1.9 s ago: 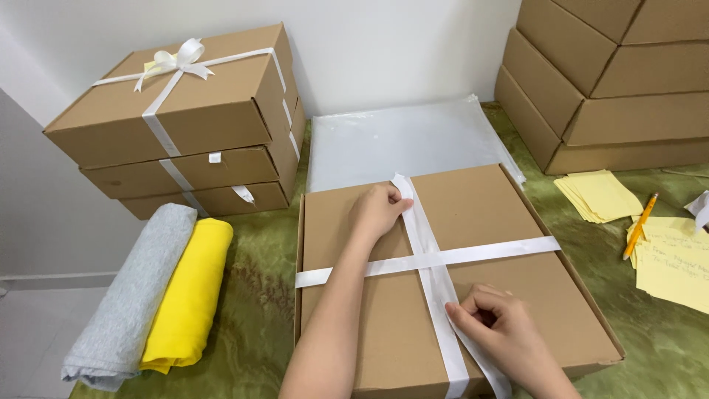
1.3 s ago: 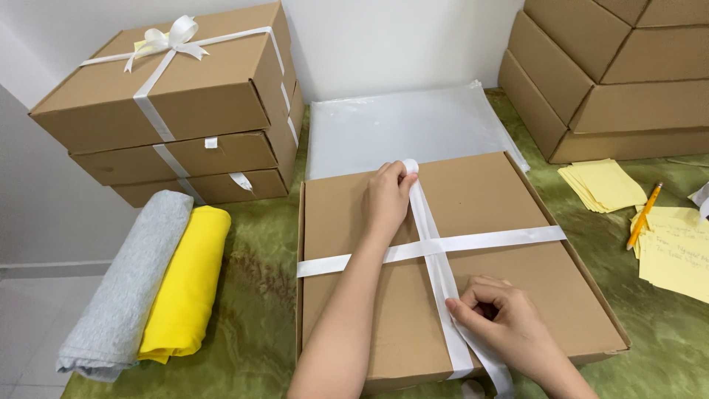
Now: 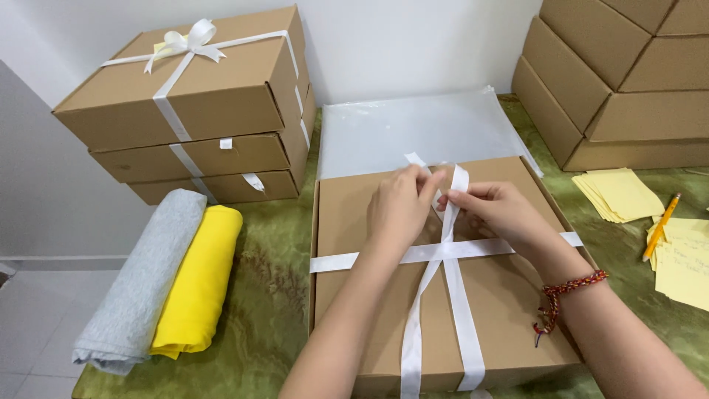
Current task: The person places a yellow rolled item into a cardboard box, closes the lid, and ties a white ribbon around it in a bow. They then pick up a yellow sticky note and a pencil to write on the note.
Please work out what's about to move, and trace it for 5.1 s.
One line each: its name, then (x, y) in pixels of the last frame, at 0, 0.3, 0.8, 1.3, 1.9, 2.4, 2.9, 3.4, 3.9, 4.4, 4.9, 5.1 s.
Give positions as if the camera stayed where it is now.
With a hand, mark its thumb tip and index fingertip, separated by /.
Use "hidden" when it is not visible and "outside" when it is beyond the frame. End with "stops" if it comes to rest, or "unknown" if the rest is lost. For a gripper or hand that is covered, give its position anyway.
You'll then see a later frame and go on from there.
left hand: (443, 178)/(431, 196) (440, 274)/(424, 265) (417, 255)/(412, 257) (408, 258)/(456, 243) (402, 261)/(452, 254) (406, 264)/(452, 257) (415, 265)/(450, 262) (393, 248)/(391, 262) (389, 249)/(390, 259) (299, 235)/(307, 246) (403, 246)/(396, 249) (397, 256)/(390, 256)
right hand: (444, 196)/(446, 212) (458, 187)/(450, 188) (506, 183)/(500, 191) (541, 219)/(532, 230) (588, 219)/(592, 231) (511, 225)/(514, 225) (480, 268)/(493, 282) (477, 237)/(504, 258) (477, 275)/(499, 299) (472, 281)/(507, 299) stops

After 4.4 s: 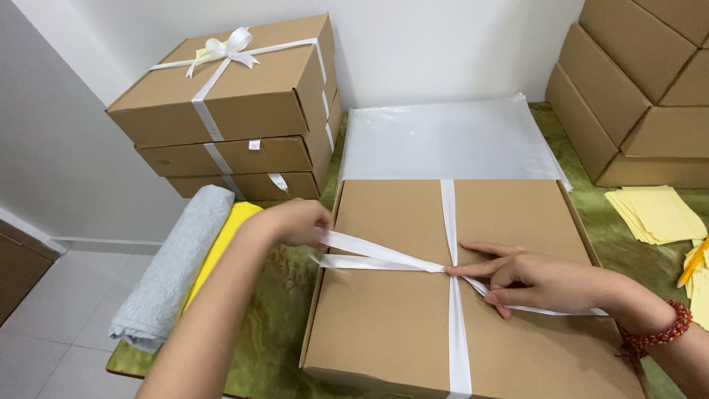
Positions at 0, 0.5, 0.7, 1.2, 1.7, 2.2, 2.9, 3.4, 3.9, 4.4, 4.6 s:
white ribbon: (451, 269) (452, 271) (455, 272) (478, 267) (484, 285) (485, 283) (484, 286) (490, 299) stops
flat brown cardboard box: (459, 279) (459, 279) (459, 279) (479, 278) (488, 287) (489, 287) (487, 295) (494, 307) stops
left hand: (316, 235)/(323, 247) (416, 253)/(409, 256) (409, 263)/(403, 262) (432, 267)/(420, 274) (433, 282)/(411, 282) (437, 279)/(411, 284) (436, 225)/(436, 250) (469, 250)/(467, 274) (482, 286)/(493, 294) (480, 293)/(498, 290) (482, 301)/(501, 287)
right hand: (483, 294)/(519, 316) (484, 294)/(516, 319) (485, 294)/(518, 318) (529, 268)/(550, 299) (539, 297)/(562, 323) (558, 262)/(575, 301) (568, 280)/(590, 315) (579, 257)/(592, 296) (527, 299)/(524, 320) (503, 306)/(485, 306) (494, 307)/(477, 301)

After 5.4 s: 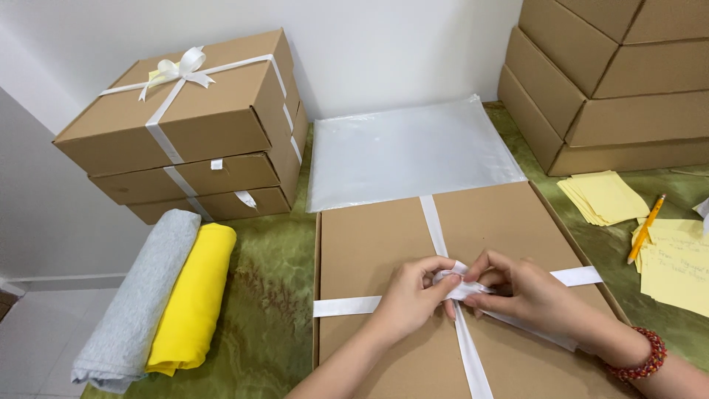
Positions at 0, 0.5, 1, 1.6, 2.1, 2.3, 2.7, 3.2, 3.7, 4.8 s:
white ribbon: (456, 288) (459, 290) (459, 293) (462, 296) (463, 291) (466, 288) (467, 287) (464, 283) (468, 287) (470, 283)
left hand: (459, 276)/(467, 277) (459, 281)/(445, 275) (455, 281)/(467, 286) (450, 306)/(472, 305) (437, 276)/(447, 288) (435, 273)/(447, 284) (443, 279)/(456, 279) (389, 284)/(400, 286) (428, 261)/(426, 256) (473, 264)/(475, 268)
right hand: (467, 302)/(466, 285) (473, 298)/(479, 317) (471, 291)/(486, 313) (473, 287)/(470, 305) (476, 278)/(450, 268) (471, 273)/(447, 272) (467, 277)/(454, 282) (511, 270)/(507, 271) (521, 256)/(520, 266) (510, 257)/(507, 259)

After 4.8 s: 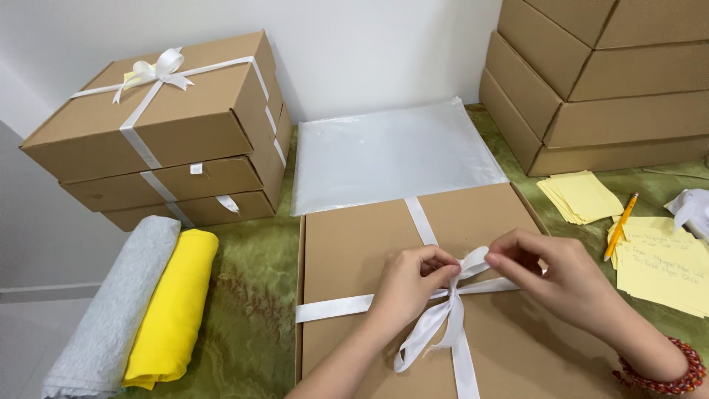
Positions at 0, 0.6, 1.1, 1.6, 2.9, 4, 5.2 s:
left hand: (457, 269)/(459, 272) (455, 297)/(453, 272) (461, 294)/(463, 270) (459, 299)/(455, 298) (425, 287)/(424, 291) (392, 316)/(401, 319) (434, 300)/(426, 297)
right hand: (492, 261)/(489, 263) (481, 263)/(478, 267) (464, 285)/(476, 290) (493, 316)/(514, 329) (459, 308)/(452, 295) (453, 298)/(453, 296) (474, 267)/(474, 267)

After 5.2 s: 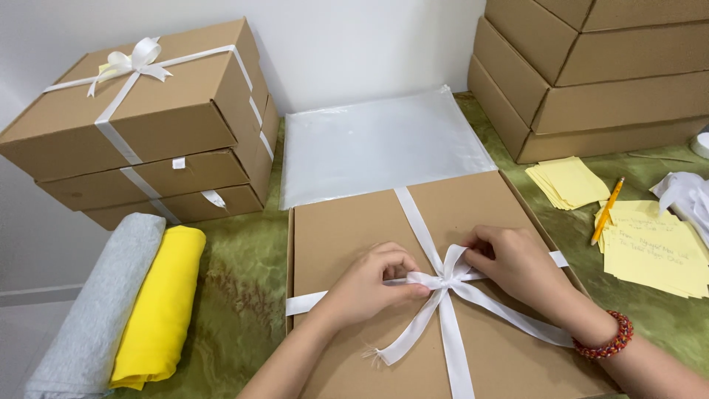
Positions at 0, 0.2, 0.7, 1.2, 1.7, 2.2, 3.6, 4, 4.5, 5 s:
white ribbon: (445, 283) (443, 281) (439, 284) (439, 281) (440, 281) (447, 279) (427, 275) stops
left hand: (424, 289)/(416, 287) (429, 275)/(426, 284) (407, 277)/(391, 284) (402, 274)/(390, 285) (389, 255)/(390, 261) (452, 281)/(442, 270) (542, 179)/(549, 187) (555, 202)/(548, 196) (549, 197)/(551, 203) (555, 184)/(562, 191)
right hand: (464, 255)/(465, 255) (468, 258)/(470, 254) (472, 259)/(477, 266) (492, 268)/(500, 270) (487, 262)/(488, 244) (523, 269)/(512, 245) (600, 213)/(608, 228) (585, 223)/(598, 238) (601, 211)/(607, 213) (591, 209)/(596, 198)

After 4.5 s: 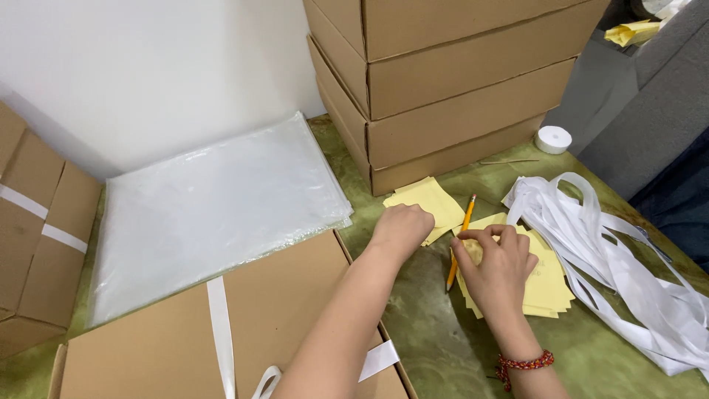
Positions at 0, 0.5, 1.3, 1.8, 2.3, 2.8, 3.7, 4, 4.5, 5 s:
yellow sticky note: (432, 205) (432, 200) (427, 161) (416, 163) (263, 275) (286, 312) (275, 294) (252, 308) (248, 313) (253, 309)
yellow pencil: (461, 243) (461, 243) (461, 243) (461, 244) (460, 237) (479, 227) (325, 186) (313, 218) stops
left hand: (415, 227)/(419, 231) (414, 214)/(424, 219) (414, 167)/(411, 171) (413, 173)/(417, 155) (253, 306)/(288, 274) (262, 303)/(273, 275) (255, 300)/(250, 269) (243, 312)/(227, 262) (234, 312)/(229, 284) (238, 308)/(234, 283)
right hand: (455, 244)/(463, 243) (446, 242)/(450, 227) (442, 248)/(443, 231) (445, 266)/(457, 288) (458, 265)/(459, 289) (477, 242)/(485, 262) (246, 216)/(251, 202) (251, 256)/(259, 249) (257, 268)/(259, 263) (254, 262)/(256, 254)

